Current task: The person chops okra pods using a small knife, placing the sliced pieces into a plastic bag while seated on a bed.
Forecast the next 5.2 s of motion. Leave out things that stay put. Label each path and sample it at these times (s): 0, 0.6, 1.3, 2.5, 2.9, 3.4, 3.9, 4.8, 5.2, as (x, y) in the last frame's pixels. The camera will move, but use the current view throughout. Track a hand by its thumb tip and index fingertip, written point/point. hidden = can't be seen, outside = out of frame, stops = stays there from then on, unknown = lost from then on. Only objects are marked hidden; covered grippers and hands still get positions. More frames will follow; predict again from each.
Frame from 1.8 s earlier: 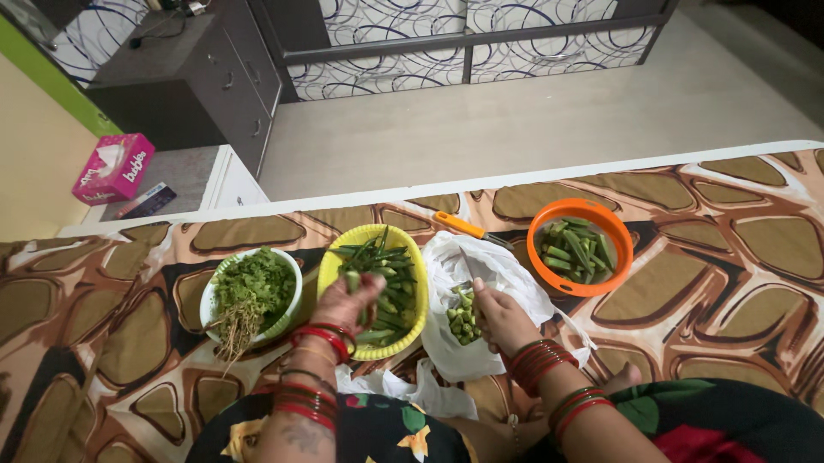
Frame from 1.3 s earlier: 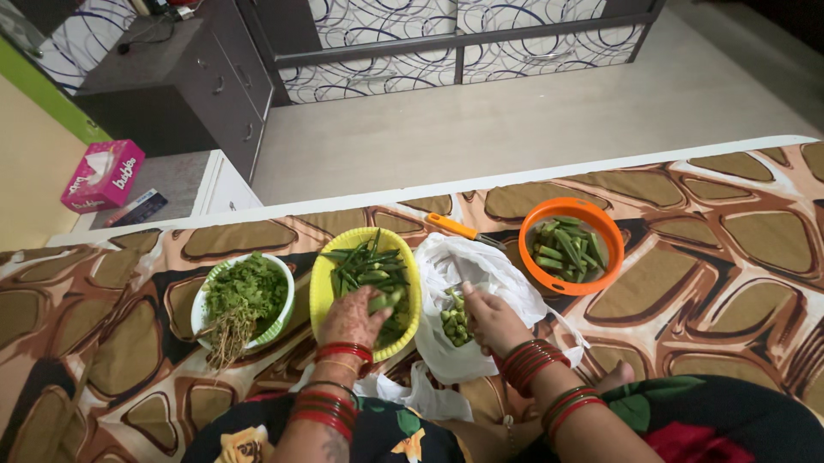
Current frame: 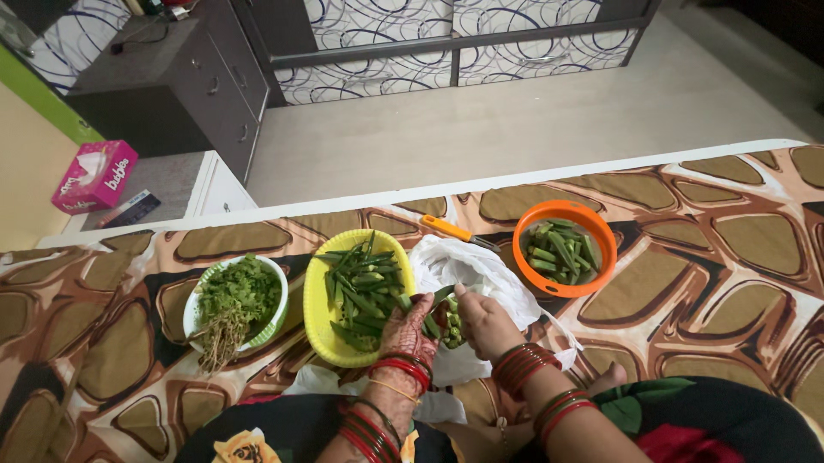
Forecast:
small red-handled knife: (460, 291) hidden hidden (443, 290) (451, 290) (464, 295) (470, 287) (452, 296) (453, 298)
green okra pod: (425, 322) (480, 278) hidden hidden hidden hidden hidden hidden hidden
long green okra pod: (429, 298) (499, 256) (559, 214) stops
green okra pod: hidden hidden hidden (428, 301) (433, 299) (432, 294) (356, 285) (418, 314) (420, 321)
left hand: (427, 302)/(420, 300) (476, 255)/(475, 253) (433, 223)/(430, 218) (434, 308)/(431, 294) (440, 308)/(439, 292) (430, 299)/(428, 296) (377, 286)/(372, 278) (440, 310)/(436, 291) (419, 293)/(417, 289)
right hand: (460, 288)/(463, 318) (478, 303)/(491, 294) (481, 301)/(481, 289) (449, 299)/(445, 318) (452, 290)/(456, 312) (460, 289)/(464, 315) (470, 282)/(470, 313) (448, 293)/(448, 317) (451, 292)/(457, 320)

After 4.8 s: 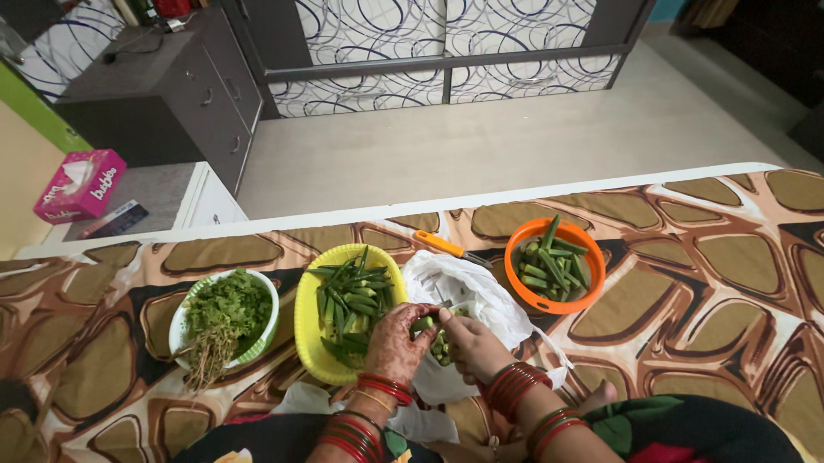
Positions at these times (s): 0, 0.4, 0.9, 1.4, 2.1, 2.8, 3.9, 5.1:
small red-handled knife: (448, 314) (449, 317) (458, 313) hidden hidden (462, 304) (453, 315) (463, 307)
green okra pod: (415, 332) (415, 339) (418, 354) (506, 288) hidden hidden hidden hidden
green okra pod: (427, 320) (424, 309) (433, 317) (507, 274) hidden hidden hidden hidden
short green okra pod: hidden hidden hidden hidden hidden (371, 319) (433, 311) (414, 314)
left hand: (436, 329)/(433, 309) (415, 310)/(413, 306) (418, 317)/(429, 318) (492, 246)/(505, 256) (373, 280)/(374, 272) (366, 330)/(360, 310) (419, 314)/(412, 311) (408, 313)/(412, 307)
right hand: (445, 312)/(444, 335) (447, 310)/(453, 338) (452, 308)/(455, 326) (465, 322)/(469, 323) (473, 311)/(474, 294) (458, 319)/(467, 317) (448, 316)/(449, 332) (468, 307)/(476, 326)

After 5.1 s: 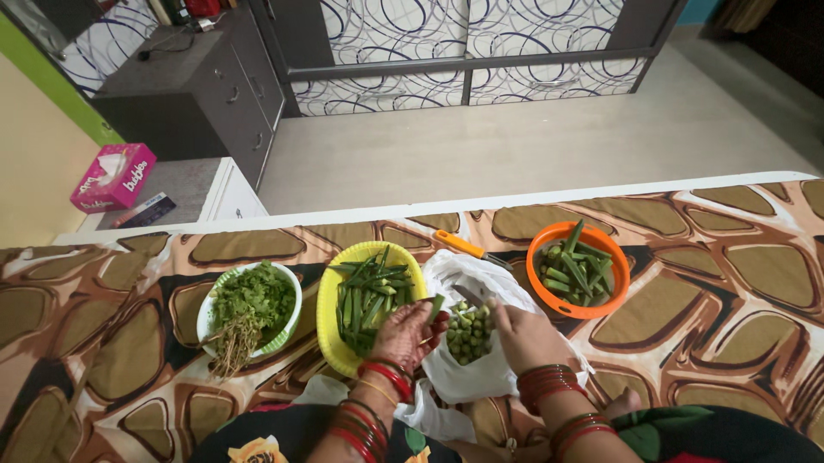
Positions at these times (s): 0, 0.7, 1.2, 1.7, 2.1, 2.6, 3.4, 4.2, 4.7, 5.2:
small red-handled knife: (484, 305) (484, 293) (483, 300) (488, 302) (492, 301) (497, 301) (464, 313) (474, 311) (476, 306) (477, 305)
short green okra pod: (434, 310) (454, 316) (453, 322) (495, 278) hidden hidden hidden hidden hidden hidden
green okra pod: hidden hidden hidden hidden hidden hidden (449, 318) (451, 313) (359, 276) (375, 315)
left hand: (428, 308)/(432, 303) (441, 315)/(446, 313) (440, 319)/(443, 321) (482, 280)/(481, 280) (533, 237)/(526, 231) (377, 314)/(370, 308) (457, 325)/(450, 312) (448, 317)/(442, 309) (345, 283)/(345, 270) (391, 314)/(378, 311)
right hand: (490, 305)/(497, 324) (464, 313)/(471, 313) (465, 318)/(475, 318) (492, 315)/(501, 315) (501, 322)/(501, 317) (500, 322)/(506, 306) (460, 317)/(472, 347) (474, 309)/(474, 335) stops

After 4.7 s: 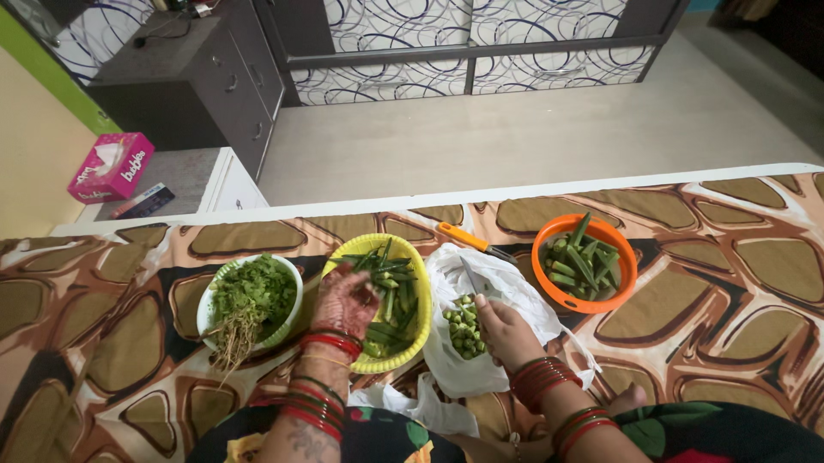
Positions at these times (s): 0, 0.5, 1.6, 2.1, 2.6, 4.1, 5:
green okra pod: (360, 266) (377, 306) (432, 308) (418, 302) (447, 332) hidden hidden
green okra pod: hidden hidden (452, 304) (436, 294) (442, 303) hidden hidden
left hand: (346, 273)/(346, 260) (392, 304)/(379, 302) (452, 318)/(449, 300) (445, 297)/(437, 285) (450, 302)/(447, 298) (385, 287)/(395, 272) (422, 296)/(419, 293)
right hand: (480, 298)/(476, 322) (481, 297)/(481, 325) (472, 299)/(478, 326) (476, 292)/(481, 324) (476, 297)/(476, 310) (492, 313)/(499, 307) (460, 309)/(468, 329)

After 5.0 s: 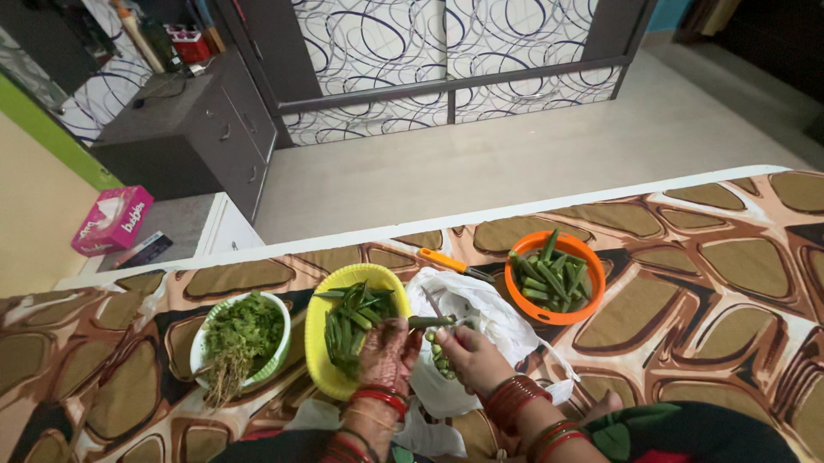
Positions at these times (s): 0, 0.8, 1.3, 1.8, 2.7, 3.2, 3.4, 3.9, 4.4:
small red-handled knife: (445, 329) (449, 335) (446, 334) (460, 324) (439, 328) (453, 324) (455, 328) (465, 315) hidden
green okra pod: (430, 322) (428, 333) (425, 341) (365, 330) (422, 343) (415, 337) (411, 340) (416, 343) (537, 301)
green okra pod: hidden hidden hidden hidden (428, 330) (430, 327) (427, 322) (437, 324) (553, 294)
left hand: (403, 326)/(400, 322) (433, 342)/(425, 322) (435, 347)/(421, 327) (368, 334)/(359, 316) (430, 351)/(428, 331) (435, 336)/(426, 320) (409, 317)/(402, 315) (420, 325)/(414, 321) (538, 271)/(545, 275)
right hand: (438, 335)/(448, 354) (446, 334)/(442, 346) (444, 334)/(455, 365) (460, 320)/(462, 353) (438, 338)/(436, 355) (451, 321)/(453, 354) (456, 318)/(460, 347) (461, 316)/(468, 339) (468, 327)/(474, 335)

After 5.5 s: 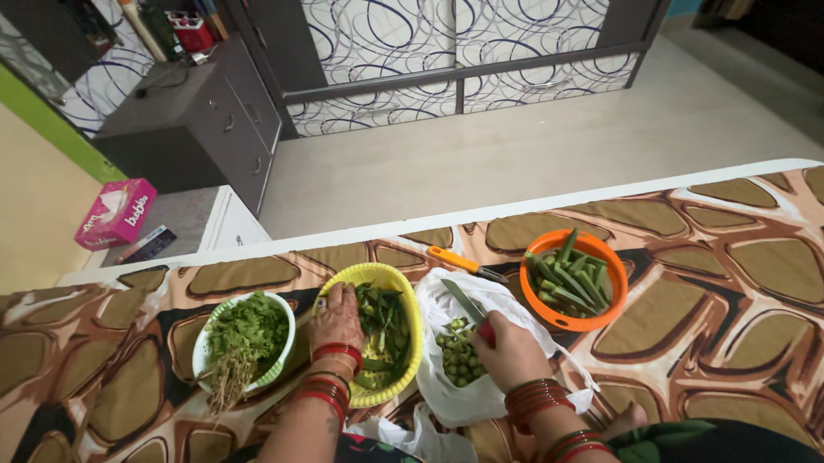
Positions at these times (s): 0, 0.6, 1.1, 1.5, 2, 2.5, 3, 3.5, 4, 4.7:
small red-handled knife: (476, 319) (476, 320) (460, 333) (460, 333) (470, 329) (472, 329) (472, 339) (471, 333) stops
green okra pod: hidden hidden (444, 340) (444, 340) (420, 323) (430, 324) hidden hidden hidden (439, 357)
green okra pod: hidden hidden hidden hidden hidden hidden hidden (408, 322) (421, 330) (441, 322)
left hand: (350, 311)/(349, 288) (362, 333)/(356, 326) (442, 351)/(448, 332) (442, 353)/(445, 330) (435, 338)/(428, 323) (437, 330)/(429, 319) (364, 322)/(377, 308) (408, 337)/(401, 318) (442, 335)/(435, 320) (431, 320)/(435, 317)
right hand: (474, 338)/(488, 335) (468, 338)/(487, 338) (457, 334)/(454, 355) (458, 332)/(469, 365) (470, 322)/(474, 356) (472, 324)/(479, 359) (474, 322)/(461, 343) (468, 331)/(467, 345) (468, 324)/(473, 357) (470, 322)/(479, 355)

